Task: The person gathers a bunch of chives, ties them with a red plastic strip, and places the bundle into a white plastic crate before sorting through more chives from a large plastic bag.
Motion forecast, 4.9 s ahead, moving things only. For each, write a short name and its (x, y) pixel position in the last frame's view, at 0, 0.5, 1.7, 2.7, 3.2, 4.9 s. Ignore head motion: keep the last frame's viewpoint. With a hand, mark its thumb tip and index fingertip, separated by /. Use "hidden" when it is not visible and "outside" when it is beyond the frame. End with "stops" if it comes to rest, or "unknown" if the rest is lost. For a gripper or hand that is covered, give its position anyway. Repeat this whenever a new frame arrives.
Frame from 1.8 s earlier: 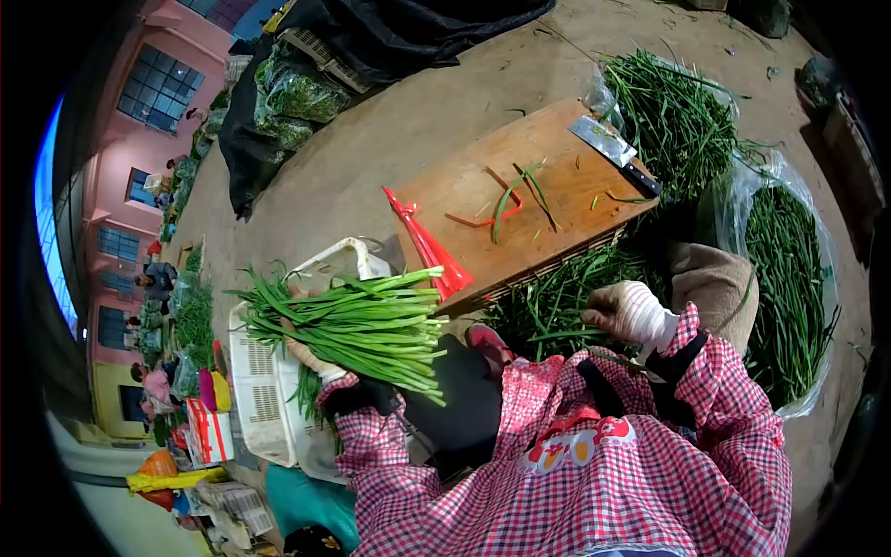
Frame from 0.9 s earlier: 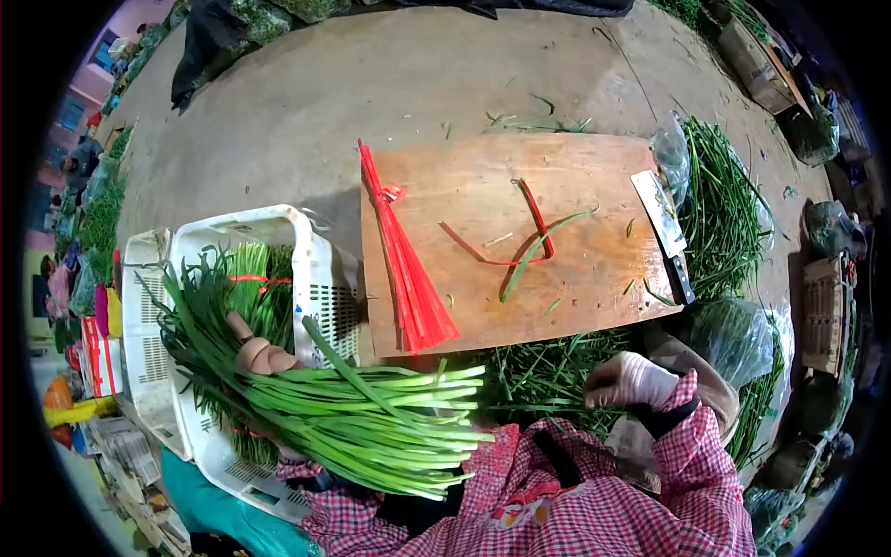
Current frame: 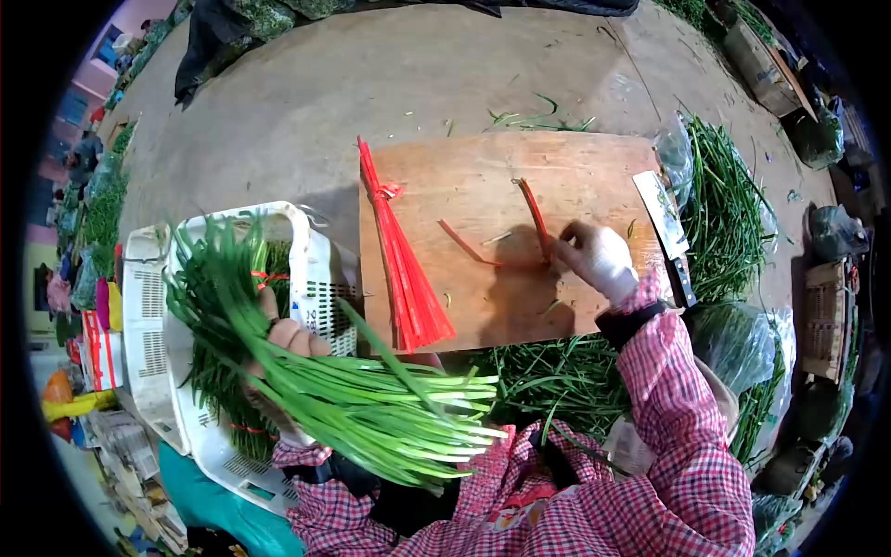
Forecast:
trimmed bunch of chives: (327, 390) (358, 369) (524, 209) stops
single red plastic strip: (529, 265) (539, 268) (567, 234) (580, 248) (583, 249) (603, 259)
left hand: (302, 351)/(281, 319) (295, 327)/(319, 264) (529, 172)/(491, 171) (467, 280)/(449, 265) (467, 243)/(443, 252) (471, 242)/(468, 252)
right hand: (554, 243)/(568, 241) (559, 232)/(565, 232) (580, 245)/(579, 242) (585, 252)/(584, 244) (584, 255)/(584, 251) (642, 283)/(637, 270)

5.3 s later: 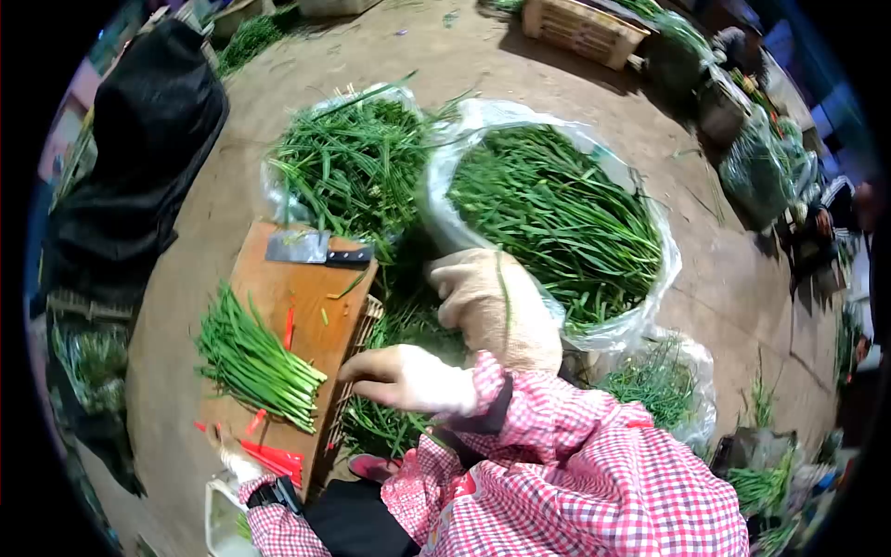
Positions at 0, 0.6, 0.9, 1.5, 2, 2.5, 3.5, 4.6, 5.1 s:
untrimmed bunch of long chives: hidden hidden (601, 240) (578, 242) (580, 257) (579, 246) (596, 260) (505, 200) (425, 233)
left hand: (222, 424)/(212, 420) (585, 301)/(577, 283) (613, 289)/(608, 294) (604, 287)/(601, 288) (592, 280)/(599, 282) (586, 281)/(600, 284) (600, 295)/(614, 288) (526, 302)/(548, 281) (465, 400)/(444, 329)
right hand: (362, 386)/(347, 371) (638, 254)/(650, 209) (637, 276)/(646, 231) (616, 308)/(625, 278) (657, 281)/(652, 265) (612, 297)/(619, 271) (647, 294)/(603, 286) (599, 310)/(535, 279) (482, 328)/(442, 286)

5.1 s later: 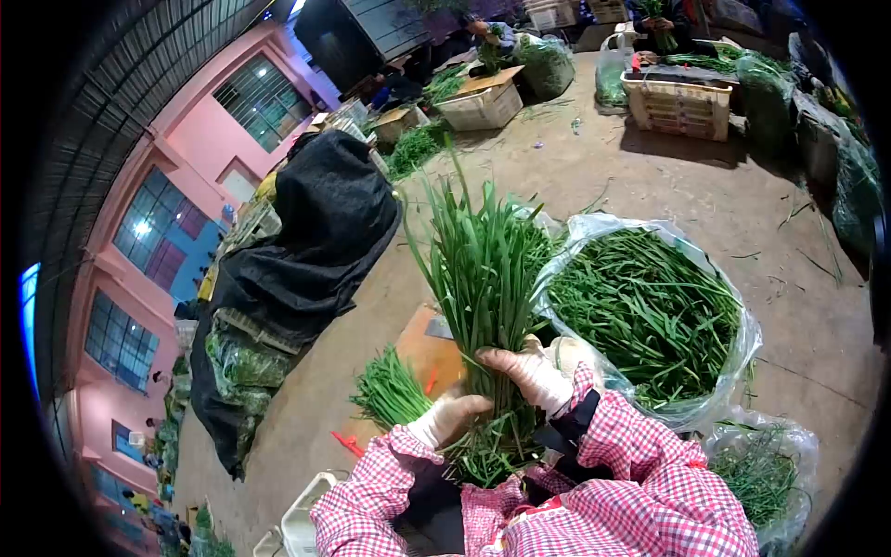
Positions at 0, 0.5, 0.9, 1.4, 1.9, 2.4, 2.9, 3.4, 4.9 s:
untrimmed bunch of long chives: (487, 313) (402, 318) (374, 309) (390, 321) (376, 353) (414, 384) (318, 478) (328, 505) (333, 480)
left hand: (491, 405)/(499, 370) (413, 357)/(419, 340) (395, 345)/(389, 328) (394, 334)/(392, 328) (382, 383)/(387, 354) (418, 415)/(416, 404) (309, 464)/(316, 454) (263, 510)/(271, 504) (268, 497)/(277, 485)
right hand: (487, 353)/(484, 337) (407, 360)/(399, 336) (381, 344)/(375, 319) (390, 350)/(389, 326) (384, 385)/(373, 368) (428, 451)/(413, 444) (441, 479)/(414, 447) (492, 445)/(491, 438) (417, 469)/(408, 470)

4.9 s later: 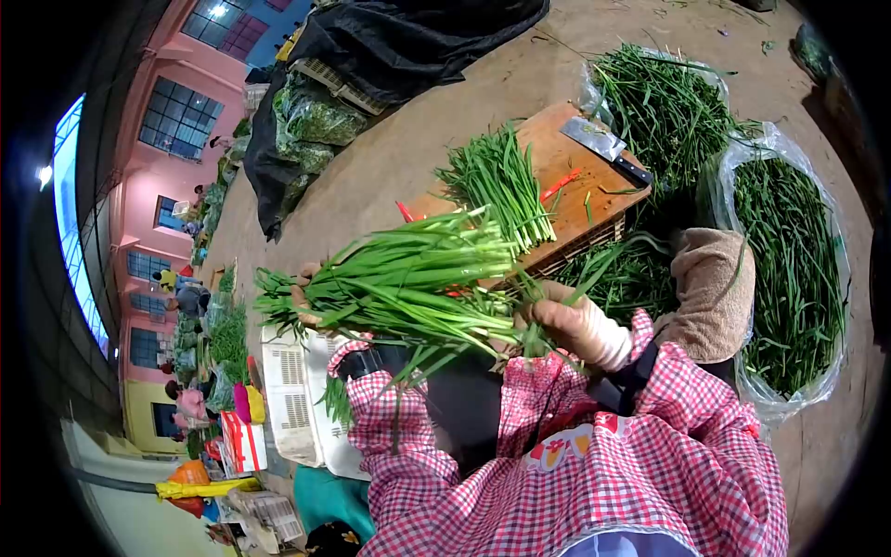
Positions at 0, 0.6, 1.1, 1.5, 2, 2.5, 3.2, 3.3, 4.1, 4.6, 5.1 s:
untrimmed bunch of long chives: (397, 278) (395, 287) (402, 292) (407, 301) (412, 306) (415, 303) (399, 288) (400, 284) (402, 284) (410, 273) (397, 286)
left hand: (295, 290)/(313, 274) (301, 273)/(306, 275) (301, 267)/(308, 269) (303, 281)/(312, 284) (304, 291)/(310, 288) (302, 290)/(309, 286) (288, 305)/(292, 282) (295, 301)/(302, 283) (308, 302)/(316, 287) (317, 297)/(331, 278) (300, 304)/(317, 284)
right hand: (537, 309)/(517, 303) (544, 305)/(538, 245) (572, 321)/(572, 312) (564, 319)/(549, 267) (561, 278)/(538, 269) (562, 333)/(543, 284) (600, 315)/(583, 284) (582, 333)/(558, 287) (564, 315)/(551, 287) (503, 279)/(479, 279) (567, 297)/(559, 308)

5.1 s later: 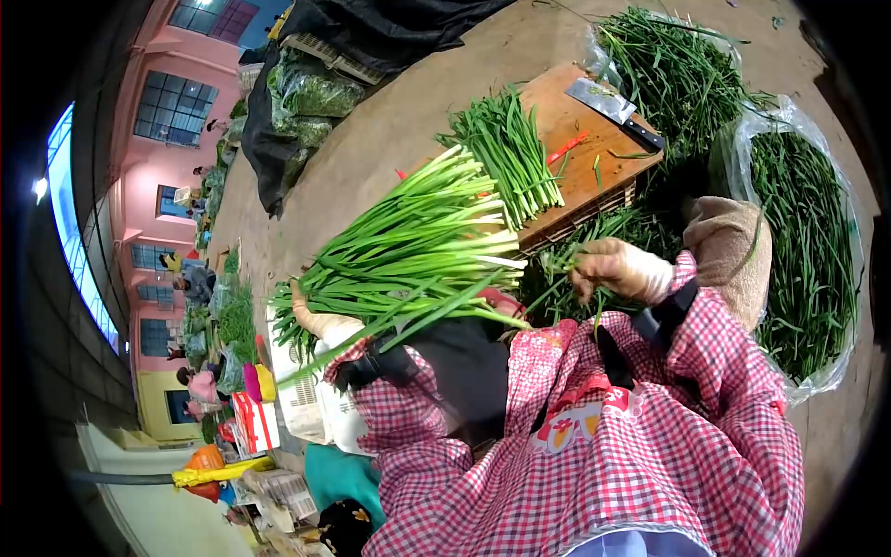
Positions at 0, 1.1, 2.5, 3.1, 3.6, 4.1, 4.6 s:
untrimmed bunch of long chives: (397, 258) (393, 255) (400, 242) (414, 253) (414, 250) (425, 265) (437, 255)
left hand: (296, 282)/(313, 260) (287, 277)/(300, 256) (301, 275)/(313, 259) (334, 298)/(344, 274) (343, 293)/(350, 271) (351, 298)/(355, 280) (345, 271)/(343, 254)
right hand: (578, 268)/(569, 279) (606, 294)/(596, 279) (511, 317)/(510, 297) (557, 217)/(545, 201) (488, 239)/(486, 229) (598, 218)/(597, 206) (542, 270)/(514, 250)

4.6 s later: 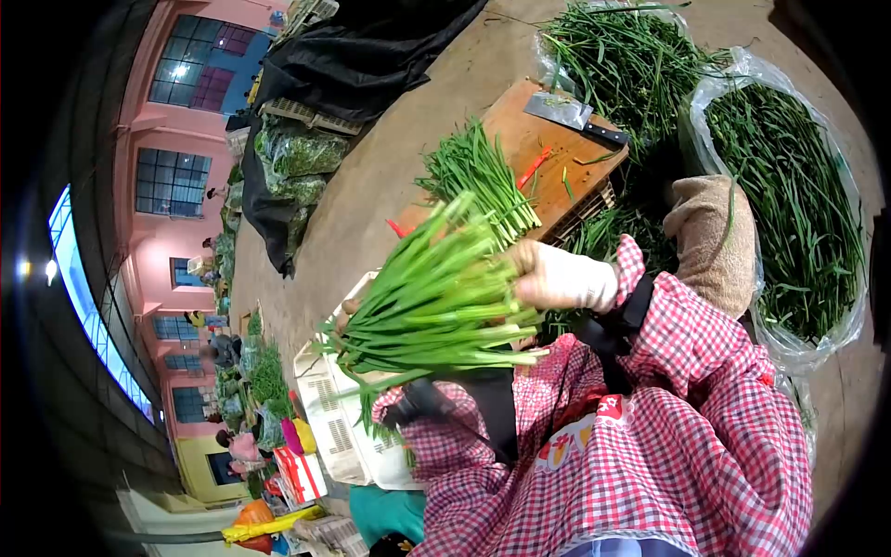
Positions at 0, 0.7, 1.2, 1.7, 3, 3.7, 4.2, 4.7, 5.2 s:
untrimmed bunch of long chives: (425, 299) (405, 313) (387, 315) (388, 323) (381, 332) (378, 345) (383, 358) (387, 366) (396, 372)
left hand: (345, 328)/(340, 313) (296, 314)/(311, 298) (281, 324)/(286, 314) (283, 324)/(290, 320) (296, 357)/(298, 353) (286, 359)/(294, 365) (301, 384)/(308, 378) (296, 393)/(302, 384) (296, 400)/(310, 390)
right hand: (501, 304)/(476, 290) (556, 276)/(535, 210) (588, 276)/(582, 255) (512, 328)/(494, 312) (500, 302)/(488, 306) (606, 291)/(600, 271) (507, 327)/(501, 314) (625, 311)/(617, 293) (522, 342)/(494, 308)

